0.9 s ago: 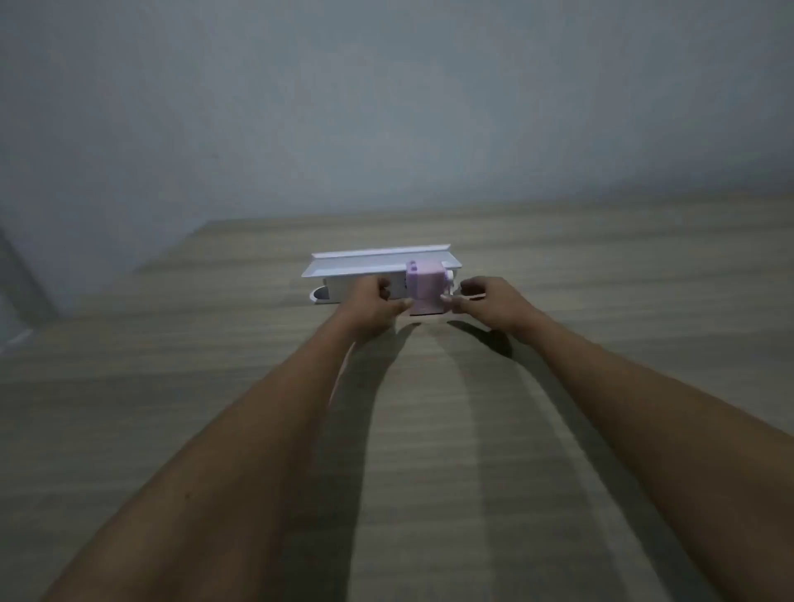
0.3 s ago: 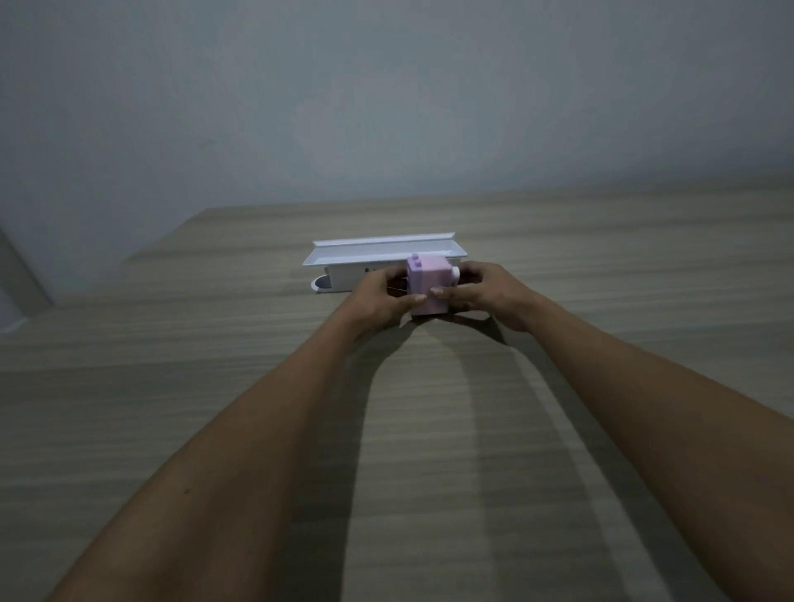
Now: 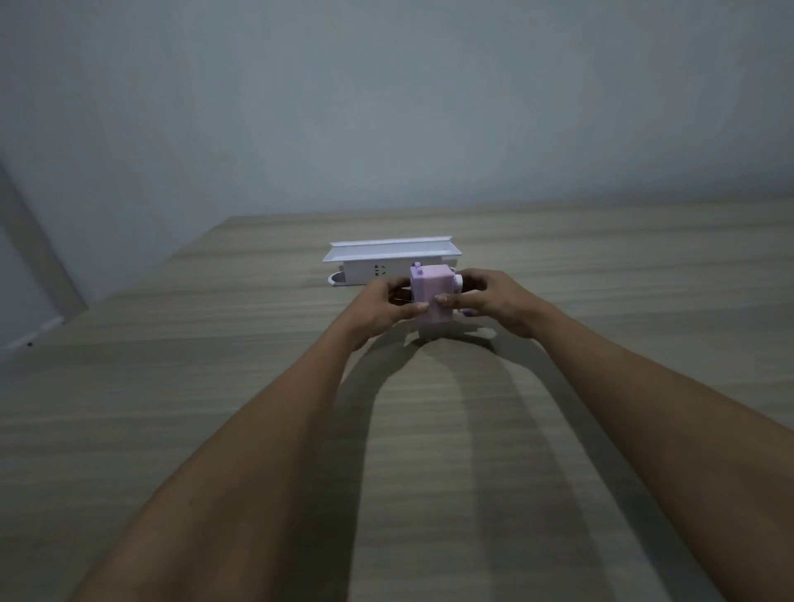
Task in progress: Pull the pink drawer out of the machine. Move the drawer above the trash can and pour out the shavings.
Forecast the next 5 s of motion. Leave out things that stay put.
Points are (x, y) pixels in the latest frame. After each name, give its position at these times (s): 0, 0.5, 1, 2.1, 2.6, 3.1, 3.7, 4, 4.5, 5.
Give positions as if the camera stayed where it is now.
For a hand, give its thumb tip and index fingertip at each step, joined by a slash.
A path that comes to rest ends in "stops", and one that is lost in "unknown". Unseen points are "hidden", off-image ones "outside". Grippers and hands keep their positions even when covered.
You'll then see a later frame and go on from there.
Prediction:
pink pencil sharpener machine: (433, 292) (439, 345) (442, 369) stops
pink shavings drawer: hidden hidden (421, 395) (520, 291) outside outside outside outside outside outside
left hand: (423, 312)/(421, 284) (425, 384)/(420, 341) (420, 416)/(410, 370) (503, 315)/(479, 255) outside outside outside outside outside outside
right hand: (442, 302)/(440, 285) (453, 366)/(451, 331) (459, 399)/(455, 358) (553, 339)/(533, 290) outside unknown

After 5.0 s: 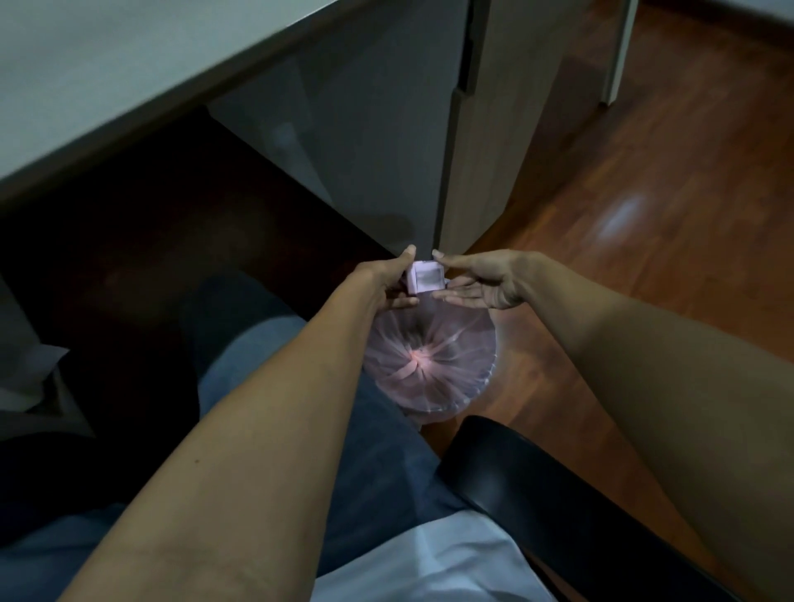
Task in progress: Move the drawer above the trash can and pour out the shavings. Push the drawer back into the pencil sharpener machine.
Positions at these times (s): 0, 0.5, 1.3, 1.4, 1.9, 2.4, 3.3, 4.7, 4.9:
pink shavings drawer: (426, 277) (429, 256) (518, 53) outside outside hidden outside outside hidden
left hand: (417, 245)/(417, 274) (420, 261)/(417, 256) (504, 83)/(491, 41) outside outside unknown
right hand: (429, 256)/(440, 291) (446, 269)/(438, 256) (544, 108)/(531, 46) (563, 36)/outside outside unknown

